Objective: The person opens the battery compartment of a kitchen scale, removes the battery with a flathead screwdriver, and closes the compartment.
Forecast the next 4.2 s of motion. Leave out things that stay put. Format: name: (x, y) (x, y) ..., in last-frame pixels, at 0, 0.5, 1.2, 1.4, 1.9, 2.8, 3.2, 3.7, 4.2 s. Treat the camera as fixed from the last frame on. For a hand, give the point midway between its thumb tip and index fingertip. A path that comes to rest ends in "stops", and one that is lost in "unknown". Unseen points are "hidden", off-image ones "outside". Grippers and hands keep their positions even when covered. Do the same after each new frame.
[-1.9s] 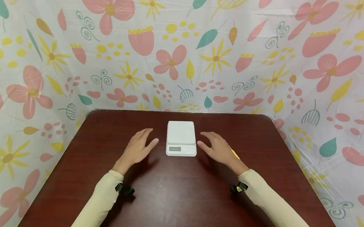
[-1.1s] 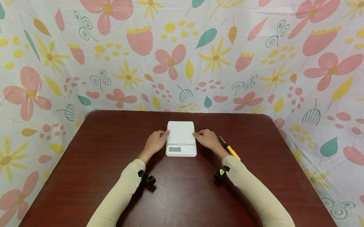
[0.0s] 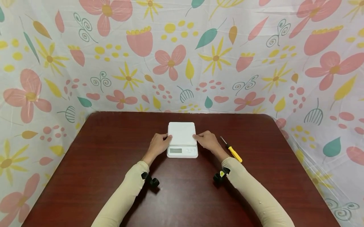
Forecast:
white digital kitchen scale: (182, 139) (183, 139) (184, 138) (184, 138) (185, 134) (187, 139) (187, 142) (186, 144) (185, 147)
left hand: (176, 134) (176, 134) (177, 137) (177, 136) (177, 136) (176, 139) (177, 140) stops
right hand: (200, 137) (201, 135) (203, 136) (204, 136) (205, 137) (207, 142) stops

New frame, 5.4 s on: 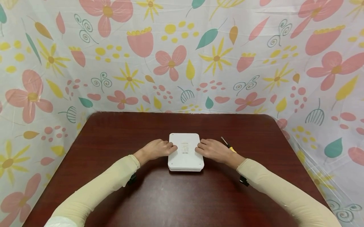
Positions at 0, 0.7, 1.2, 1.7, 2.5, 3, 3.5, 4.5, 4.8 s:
small white battery cover: (177, 150) (177, 152) (177, 152) (177, 152) (177, 152) (177, 152) (180, 151) (184, 152) (184, 152)
left hand: (176, 145) (174, 146) (174, 125) (180, 133) (181, 134) (175, 136) (170, 142) (172, 156) (172, 156)
right hand: (205, 148) (209, 151) (212, 155) (209, 166) (207, 168) (211, 160) (214, 144) (207, 131) (207, 131)

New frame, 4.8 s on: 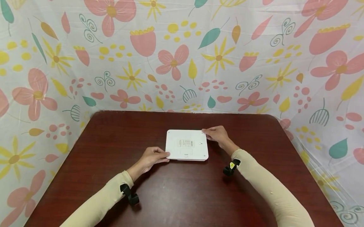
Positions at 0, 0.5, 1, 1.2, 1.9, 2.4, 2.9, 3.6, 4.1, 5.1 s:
small white battery cover: (186, 151) (186, 152) (185, 152) (185, 152) (185, 152) (185, 152) (183, 151) (184, 150) (200, 138) (239, 131)
left hand: (174, 155) (174, 155) (171, 142) (174, 143) (175, 145) stops
right hand: (209, 131) (209, 133) (210, 132) (210, 130) (194, 153) (191, 155) (192, 155) (195, 153) (203, 138) (249, 130)

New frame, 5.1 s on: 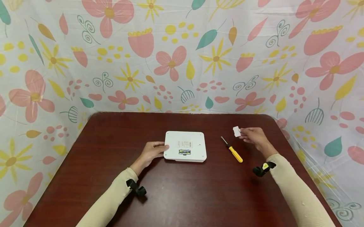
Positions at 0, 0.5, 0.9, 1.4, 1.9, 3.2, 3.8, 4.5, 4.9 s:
yellow-handled flathead screwdriver: (231, 149) (231, 149) (231, 149) (231, 149) (231, 148) (215, 141) (203, 146) (200, 144) (195, 145)
right hand: (246, 130) (249, 134) (250, 136) (240, 142) (235, 151) (223, 144) (210, 147) (209, 147) (204, 145)

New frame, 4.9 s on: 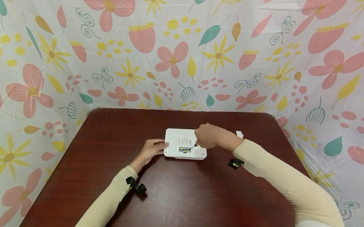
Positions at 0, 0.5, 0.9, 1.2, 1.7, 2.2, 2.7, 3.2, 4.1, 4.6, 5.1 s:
yellow-handled flathead screwdriver: (197, 144) (193, 146) (198, 143) (200, 142) (203, 143) (207, 146) (207, 146) (206, 146) (206, 144) (202, 146) (199, 145)
right hand: (205, 144) (202, 142) (208, 142) (209, 143) (213, 145) (212, 146) (213, 146) (213, 146) (211, 145) (212, 147) (208, 146)

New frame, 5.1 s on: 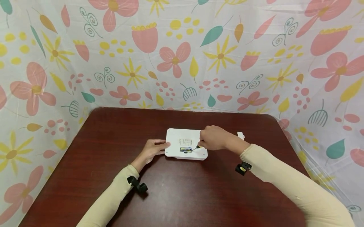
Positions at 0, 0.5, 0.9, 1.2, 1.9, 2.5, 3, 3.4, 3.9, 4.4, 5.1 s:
yellow-handled flathead screwdriver: (200, 146) (197, 147) (199, 146) (201, 147) (206, 147) (207, 148) (207, 148) (215, 141) (227, 137) (234, 142) (235, 145)
right hand: (209, 146) (205, 146) (208, 146) (210, 147) (212, 148) (212, 148) (213, 148) (220, 143) (233, 140) (239, 144) (240, 147)

